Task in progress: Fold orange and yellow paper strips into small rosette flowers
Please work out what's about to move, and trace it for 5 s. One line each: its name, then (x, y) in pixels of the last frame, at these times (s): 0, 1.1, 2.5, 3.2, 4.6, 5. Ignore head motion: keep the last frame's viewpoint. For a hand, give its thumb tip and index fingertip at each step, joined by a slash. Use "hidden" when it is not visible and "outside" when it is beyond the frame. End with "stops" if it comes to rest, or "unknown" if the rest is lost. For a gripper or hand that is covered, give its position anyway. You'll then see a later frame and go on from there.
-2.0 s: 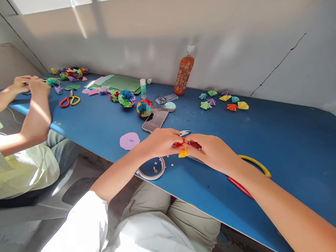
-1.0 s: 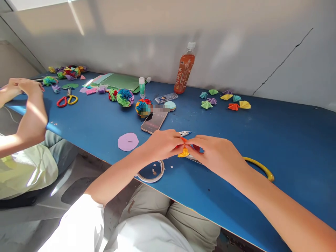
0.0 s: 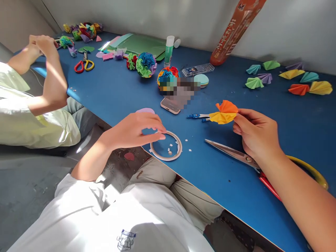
orange and yellow paper rosette: (224, 113) (173, 170) (200, 161) (204, 190) (217, 209) (224, 210)
left hand: (164, 135)/(165, 136) (150, 149)/(153, 151) (202, 167)/(205, 165) (208, 173)/(226, 177) (208, 192)/(219, 194) (215, 201)/(230, 193)
right hand: (228, 112)/(230, 112) (178, 163)/(172, 162) (212, 153)/(205, 162) (212, 171)/(210, 179) (220, 181)/(215, 192) (229, 187)/(223, 195)

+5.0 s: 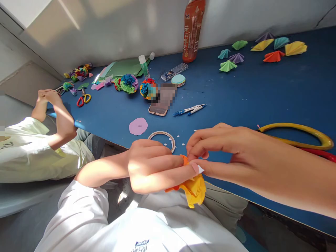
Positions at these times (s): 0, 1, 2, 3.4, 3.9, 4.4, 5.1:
orange and yellow paper rosette: (190, 183) (188, 182) (189, 172) (192, 119) (195, 118) (192, 113) (193, 110)
left hand: (183, 178)/(194, 168) (176, 184)/(178, 186) (176, 167)/(174, 161) (193, 122)/(184, 133) (197, 114)/(186, 121) (197, 115)/(188, 122) (196, 115)/(195, 118)
right hand: (182, 162)/(195, 173) (186, 158)/(193, 172) (194, 144)/(199, 144) (196, 114)/(195, 122) (199, 110)/(197, 118) (197, 113)/(196, 119) (199, 112)/(199, 118)

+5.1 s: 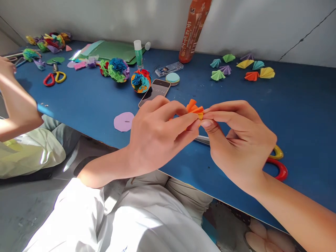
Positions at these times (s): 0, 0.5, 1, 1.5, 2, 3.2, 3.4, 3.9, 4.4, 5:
orange and yellow paper rosette: (195, 112) (197, 111) (198, 112) (197, 114) (189, 126) (176, 145) (177, 146) (179, 146) (175, 137) (177, 143)
left hand: (199, 118)/(195, 121) (197, 115)/(196, 122) (200, 115)/(200, 121) (198, 116)/(200, 123) (179, 113)/(181, 122) (175, 138)/(179, 136) (176, 138)/(178, 137) (183, 141)/(181, 139) (175, 133)/(185, 126) (175, 138)/(182, 130)
right hand: (200, 115)/(200, 122) (202, 115)/(203, 120) (206, 114)/(204, 121) (206, 114)/(203, 121) (200, 116)/(197, 120) (185, 133)/(182, 137) (185, 132)/(183, 138) (189, 130)/(186, 139) (184, 131)/(182, 131) (186, 134)/(186, 138)

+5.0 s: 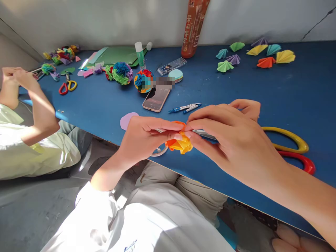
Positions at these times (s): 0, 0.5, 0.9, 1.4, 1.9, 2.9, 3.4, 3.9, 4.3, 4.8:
orange and yellow paper rosette: (180, 139) (179, 140) (179, 136) (180, 141) (176, 141) (184, 130) (175, 133) (173, 134) (171, 136) (172, 139)
left hand: (178, 134)/(184, 126) (182, 135)/(182, 129) (174, 139)/(162, 144) (175, 138)/(165, 142) (172, 131)/(176, 129) (178, 145)/(184, 127) (169, 136)/(175, 133) (173, 136)/(173, 128) (176, 138)/(170, 134) (174, 139)/(169, 137)
right hand: (188, 129)/(188, 133) (189, 130)/(184, 134) (187, 143)/(180, 137) (179, 150)/(180, 134) (181, 142)/(176, 130) (188, 115)/(182, 121) (183, 130)/(178, 118) (179, 129)/(174, 123) (176, 135)/(170, 130) (176, 135)/(170, 134)

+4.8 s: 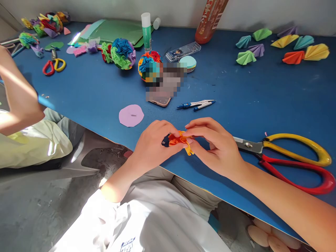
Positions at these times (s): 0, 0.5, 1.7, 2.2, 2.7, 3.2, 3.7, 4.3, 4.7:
left hand: (183, 141)/(178, 138) (180, 139)/(180, 137) (179, 140)/(177, 140) (176, 138)/(179, 141) (183, 137)/(183, 139) (182, 137)/(184, 136) (182, 141)/(186, 140) (176, 141)/(185, 131) (174, 143)/(177, 139)
right hand: (187, 137)/(181, 136) (191, 135)/(184, 136) (192, 142)/(187, 144) (195, 138)/(191, 143) (192, 140)/(188, 144) (192, 141)/(188, 145) (190, 141)/(187, 145) (187, 141)/(180, 140) (186, 145)/(180, 142)

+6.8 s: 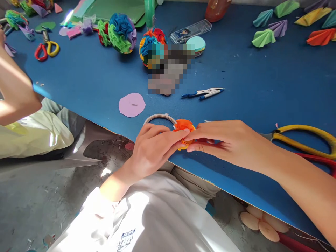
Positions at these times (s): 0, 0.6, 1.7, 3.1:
orange and yellow paper rosette: (184, 133) (187, 135) (178, 136) (192, 120)
left hand: (181, 138)/(185, 132) (182, 140)/(192, 131) (176, 149)/(155, 175) (182, 137)/(177, 114)
right hand: (189, 145)/(185, 145) (192, 139)/(190, 142) (193, 154)/(193, 149) (208, 121)/(193, 102)

